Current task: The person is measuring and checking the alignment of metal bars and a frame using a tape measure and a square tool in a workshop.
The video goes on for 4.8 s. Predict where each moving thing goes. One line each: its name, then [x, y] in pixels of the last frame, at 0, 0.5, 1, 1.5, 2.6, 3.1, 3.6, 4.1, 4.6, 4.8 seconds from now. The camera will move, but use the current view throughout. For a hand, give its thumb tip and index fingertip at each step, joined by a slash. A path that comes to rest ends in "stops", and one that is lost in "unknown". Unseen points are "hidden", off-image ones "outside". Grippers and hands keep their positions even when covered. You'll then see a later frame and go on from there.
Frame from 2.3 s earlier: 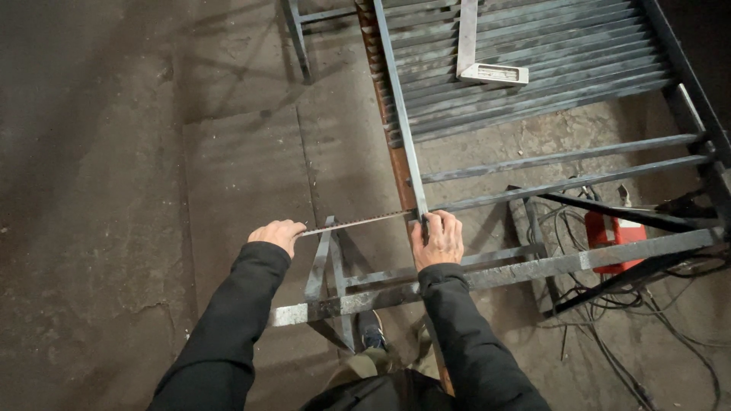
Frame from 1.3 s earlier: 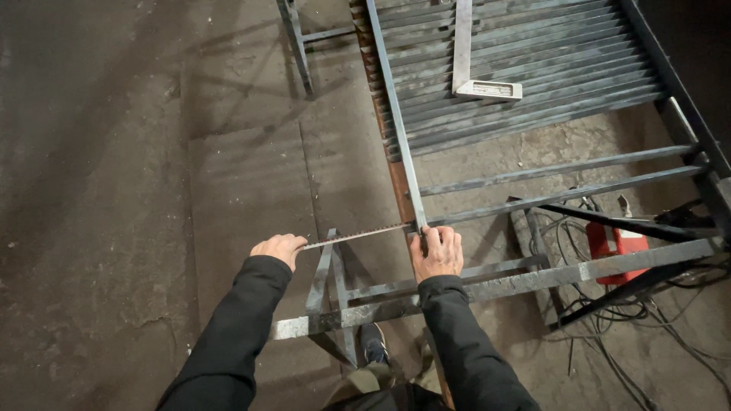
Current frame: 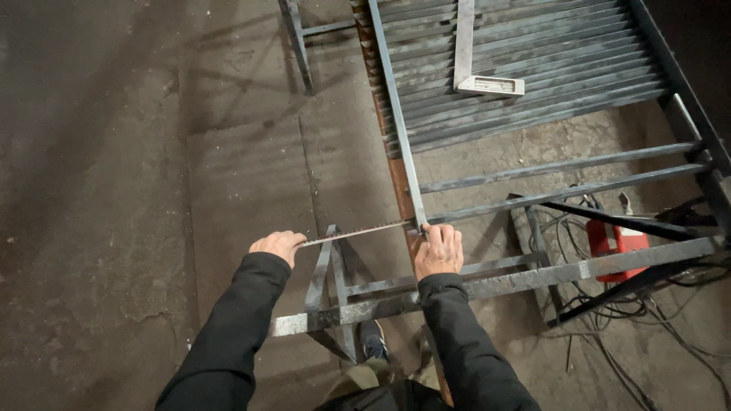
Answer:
tape measure: [345, 235] [340, 237] [345, 237] [350, 244] [346, 234] [345, 235] [343, 230] [347, 227] [372, 222] [388, 220]
long light gray square metal tube: [394, 100] [391, 83] [384, 67] [382, 73] [381, 71] [381, 82] [386, 85] [391, 90] [394, 96] [397, 99]
left hand: [300, 243]/[302, 239] [298, 244]/[301, 240] [299, 247]/[303, 243] [306, 252]/[310, 250] [299, 247]/[303, 243] [299, 246]/[302, 242] [299, 235]/[304, 232] [300, 232]/[305, 229] [341, 235]/[351, 223] [369, 227]/[371, 219]
right hand: [429, 242]/[426, 227] [420, 214]/[423, 205] [408, 210]/[420, 210] [415, 211]/[424, 212] [409, 205]/[421, 204] [414, 233]/[422, 225] [417, 230]/[422, 223] stops

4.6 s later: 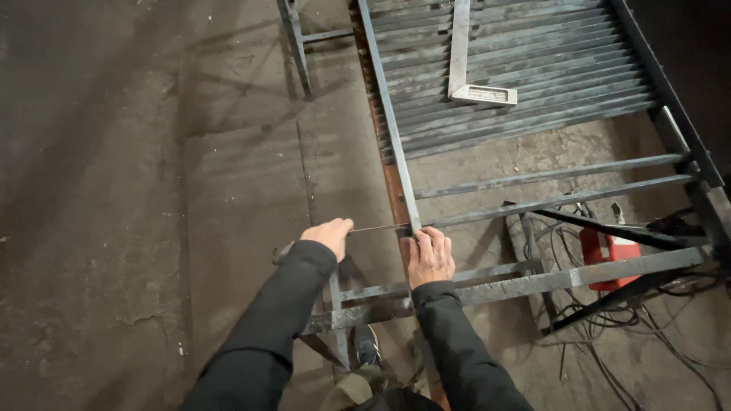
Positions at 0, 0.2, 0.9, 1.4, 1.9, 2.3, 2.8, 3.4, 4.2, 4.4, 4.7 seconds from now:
tape measure: [365, 229] [381, 227] [385, 226] [390, 225] [394, 226] stops
long light gray square metal tube: [388, 105] [392, 108] [393, 117] stops
left hand: [334, 241]/[344, 230] [363, 234]/[364, 226] [360, 234]/[373, 226] [369, 231]/[403, 202] [361, 236]/[411, 209] [365, 232]/[411, 206] [369, 231]/[412, 205] stops

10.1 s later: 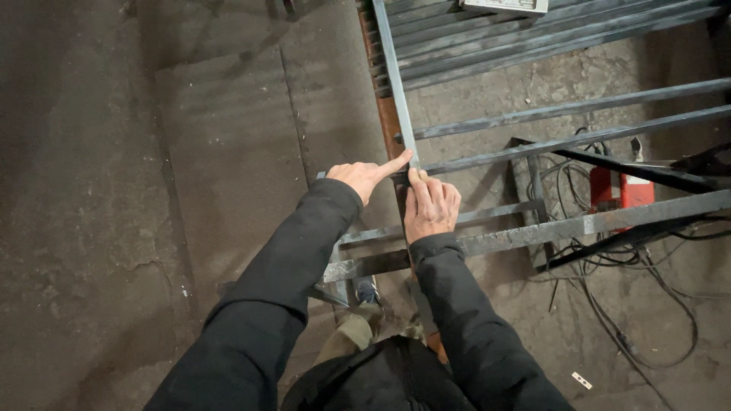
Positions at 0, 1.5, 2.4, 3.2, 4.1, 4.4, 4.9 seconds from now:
right hand: [412, 191]/[412, 170] [426, 244]/[445, 210] [458, 379]/[470, 357] [438, 339]/[448, 312] stops

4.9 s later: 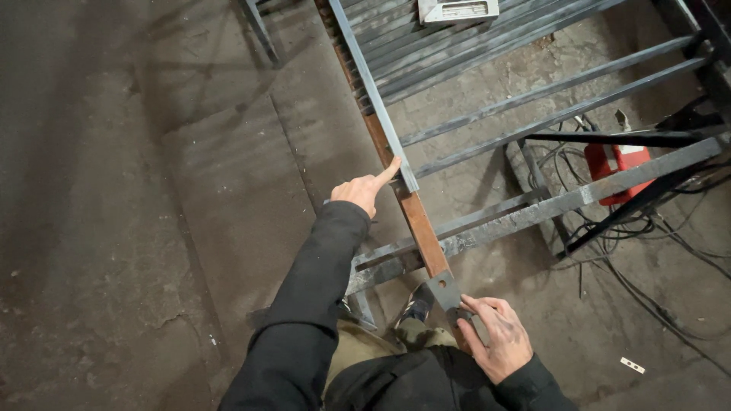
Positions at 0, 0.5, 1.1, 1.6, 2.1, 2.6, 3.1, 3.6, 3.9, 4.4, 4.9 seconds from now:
tape measure: hidden hidden hidden [381, 185] [293, 352] [277, 339] [320, 225] [307, 228] [305, 235] [273, 248] [269, 248]
left hand: [359, 200]/[399, 159] [360, 202]/[399, 159] [367, 206]/[392, 168] [360, 221]/[379, 173] [306, 333]/[301, 290] [294, 333]/[286, 289] [349, 299]/[364, 303] [302, 278]/[316, 292] [296, 284]/[305, 287] [265, 311]/[269, 279] [251, 304]/[256, 276]
right hand: [463, 324]/[467, 296] [464, 323]/[467, 296] [468, 325]/[473, 298] [469, 324]/[473, 298] [385, 335]/[397, 288] [383, 298]/[377, 280] [374, 304]/[361, 282] [325, 364]/[340, 332] [337, 376]/[356, 343] [303, 374]/[323, 341] [341, 304]/[351, 289]

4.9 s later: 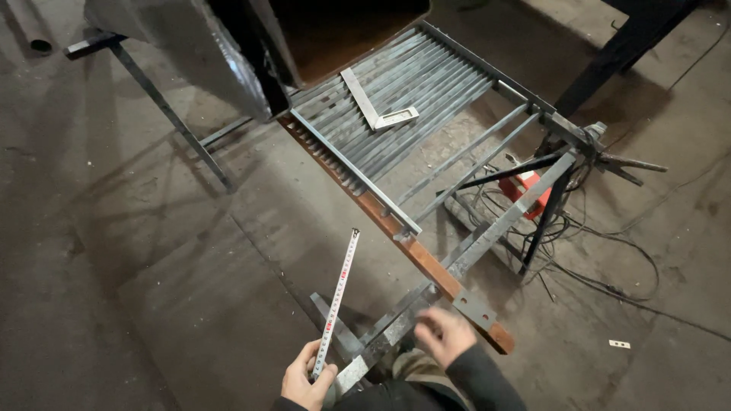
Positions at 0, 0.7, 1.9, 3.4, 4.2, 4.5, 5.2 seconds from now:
tape measure: [333, 311] [309, 310] [325, 310] [326, 312] [341, 316] [348, 304] [357, 283]
long light gray square metal tube: [352, 168] [370, 194] [368, 193] stops
left hand: [333, 367]/[326, 343] [311, 365]/[300, 344] [323, 366]/[313, 343] [325, 366]/[315, 343] [330, 364]/[322, 342] [317, 340]/[318, 332] [322, 313]/[323, 307]
right hand: [415, 334]/[417, 320] [420, 244]/[420, 246] [414, 243]/[416, 249] stops

